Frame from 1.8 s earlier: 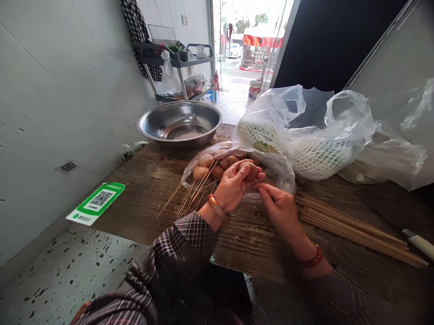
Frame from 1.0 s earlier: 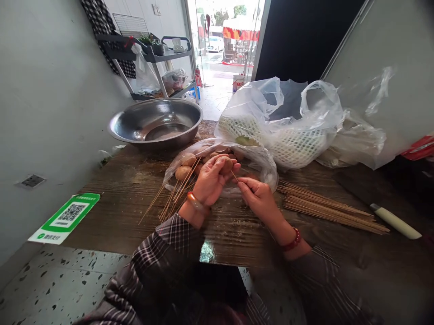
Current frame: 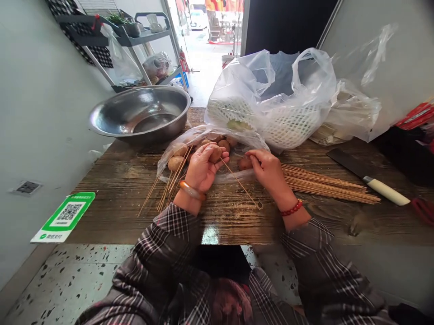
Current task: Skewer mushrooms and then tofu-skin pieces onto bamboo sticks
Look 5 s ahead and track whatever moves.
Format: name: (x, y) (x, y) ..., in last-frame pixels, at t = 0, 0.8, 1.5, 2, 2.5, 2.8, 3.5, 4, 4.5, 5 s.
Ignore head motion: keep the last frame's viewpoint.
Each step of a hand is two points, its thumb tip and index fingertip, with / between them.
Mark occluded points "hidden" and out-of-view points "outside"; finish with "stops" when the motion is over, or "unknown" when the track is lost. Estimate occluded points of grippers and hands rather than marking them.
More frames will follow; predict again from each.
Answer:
bamboo skewer: (237, 181) (236, 186) (235, 184) (234, 172) (243, 176) (247, 177) (250, 183) (251, 184) (254, 187) (258, 186)
bamboo skewer: hidden hidden hidden (239, 147) (237, 167) (219, 170) (246, 201) (248, 203) (250, 209) (252, 207)
left hand: (215, 146)/(216, 144) (219, 148)/(219, 146) (218, 147)/(221, 146) (213, 148)/(216, 144) (204, 144)/(210, 141) (204, 144)/(212, 141) (210, 145)/(218, 139) (211, 145)/(217, 138) (218, 147)/(221, 142) (217, 146)/(223, 142)
right hand: (251, 156)/(243, 156) (283, 154)/(280, 155) (282, 152)/(276, 154) (245, 152)/(230, 141) (236, 166)/(235, 168) (224, 175)/(219, 176) (224, 170)/(219, 172) (224, 170)/(219, 171) (225, 169)/(231, 163) (226, 166)/(238, 164)

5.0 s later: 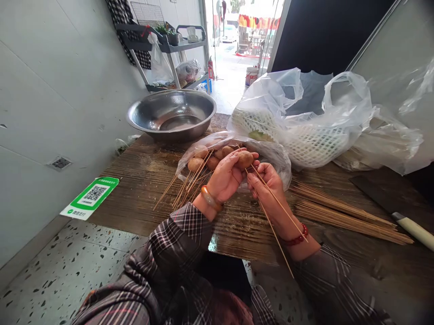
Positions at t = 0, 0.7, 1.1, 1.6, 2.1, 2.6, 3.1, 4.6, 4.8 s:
brown mushroom: (244, 160) (227, 155) (229, 159) (233, 161) (237, 163) (233, 161) (242, 164) (241, 163) (240, 161)
bamboo skewer: (277, 200) (262, 196) (269, 205) (273, 205) (278, 211) (267, 205) (278, 214) (262, 207) (252, 191)
bamboo skewer: (269, 221) (263, 213) (266, 222) (266, 221) (265, 218) (258, 211) (262, 213) (255, 207) (248, 194)
left hand: (242, 153)/(248, 151) (227, 147)/(231, 145) (233, 150)/(236, 152) (238, 153)/(241, 154) (243, 156)/(246, 158) (237, 151)/(240, 152) (247, 156)/(248, 156) (239, 151)/(247, 153) (240, 148)/(247, 151)
right hand: (247, 174)/(258, 174) (242, 184)/(238, 186) (244, 185)/(241, 190) (243, 182)/(242, 189) (241, 179)/(244, 191) (240, 182)/(237, 188) (242, 177)/(242, 188) (247, 175)/(240, 179) (241, 179)/(239, 181)

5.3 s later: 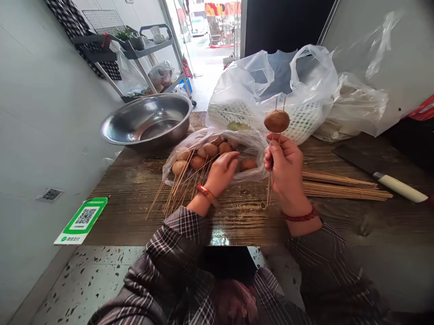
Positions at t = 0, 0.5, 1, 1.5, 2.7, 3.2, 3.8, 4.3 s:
brown mushroom: (277, 121) (255, 130) (248, 137) (220, 164) (219, 165) (220, 164) (218, 169) (219, 170)
brown mushroom: (248, 163) (245, 165) (224, 151) (199, 146) (204, 147) (207, 147) (203, 154) (207, 155)
bamboo skewer: (278, 149) (262, 166) (262, 177) (239, 186) (242, 190) (244, 191) (242, 195) (242, 197)
bamboo skewer: (271, 158) (259, 166) (259, 177) (237, 188) (240, 192) (241, 193) (239, 197) (238, 199)
left hand: (237, 161)/(241, 156) (246, 172)/(248, 167) (231, 153)/(227, 142) (196, 140)/(201, 142) (203, 141)/(207, 139) (206, 143)/(210, 140) (202, 140)/(210, 144) (207, 144)/(214, 146)
right hand: (270, 140)/(268, 139) (253, 147)/(249, 148) (249, 150)/(245, 155) (226, 175)/(225, 181) (223, 174)/(225, 182) (225, 172)/(224, 180) (223, 178)/(223, 187) (224, 178)/(224, 188)

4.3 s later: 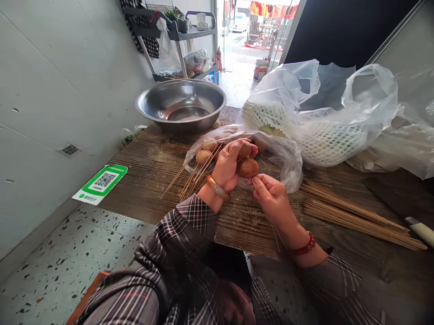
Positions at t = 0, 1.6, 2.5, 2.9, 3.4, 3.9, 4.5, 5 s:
brown mushroom: (248, 168) (239, 158) (237, 156) (257, 156) (265, 163) (261, 160) (256, 167) hidden
brown mushroom: (243, 150) (234, 142) (231, 141) (256, 141) (261, 150) (260, 149) (260, 159) hidden
bamboo skewer: (267, 202) (243, 168) (241, 166) (267, 197) (280, 206) (266, 193) (241, 194) hidden
bamboo skewer: (262, 203) (239, 171) (236, 168) (263, 197) (276, 207) (261, 192) (236, 193) hidden
clear plastic bag of mushroom skewers: (244, 155) (244, 155) (244, 155) (244, 155) (244, 155) (244, 155) (244, 155) (228, 161)
left hand: (244, 138)/(250, 143) (233, 131)/(249, 136) (231, 131)/(249, 136) (223, 133)/(240, 137) (244, 145)/(243, 143) (224, 159)/(229, 146) (190, 166)/(187, 155) (168, 154)/(169, 158)
right hand: (252, 177)/(248, 187) (246, 174)/(242, 181) (246, 173)/(244, 181) (259, 169)/(253, 173) (263, 178)/(261, 175) (253, 171)/(254, 174) (290, 157)/(301, 143) (325, 128)/(313, 130)

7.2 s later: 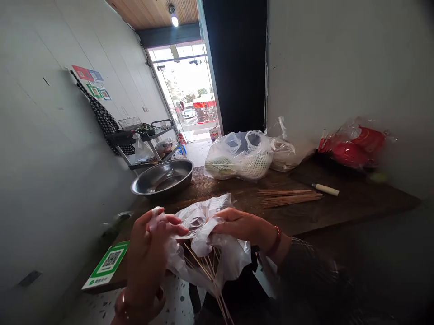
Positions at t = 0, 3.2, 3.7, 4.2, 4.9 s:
clear plastic bag of mushroom skewers: (207, 244) (211, 223) (216, 223) (214, 221) (206, 224)
right hand: (204, 228)/(202, 235) (193, 227)/(199, 223) (201, 232)/(198, 227) (206, 213)/(203, 213) (228, 225)/(225, 224)

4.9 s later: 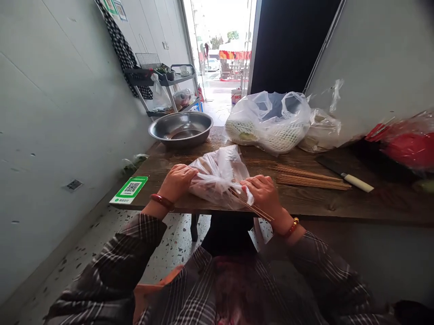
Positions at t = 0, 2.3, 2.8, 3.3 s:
clear plastic bag of mushroom skewers: (218, 179) hidden (202, 119) (202, 119)
right hand: (242, 186)/(237, 184) (275, 183)/(265, 184) (274, 186)/(270, 178) (305, 173)/(307, 160)

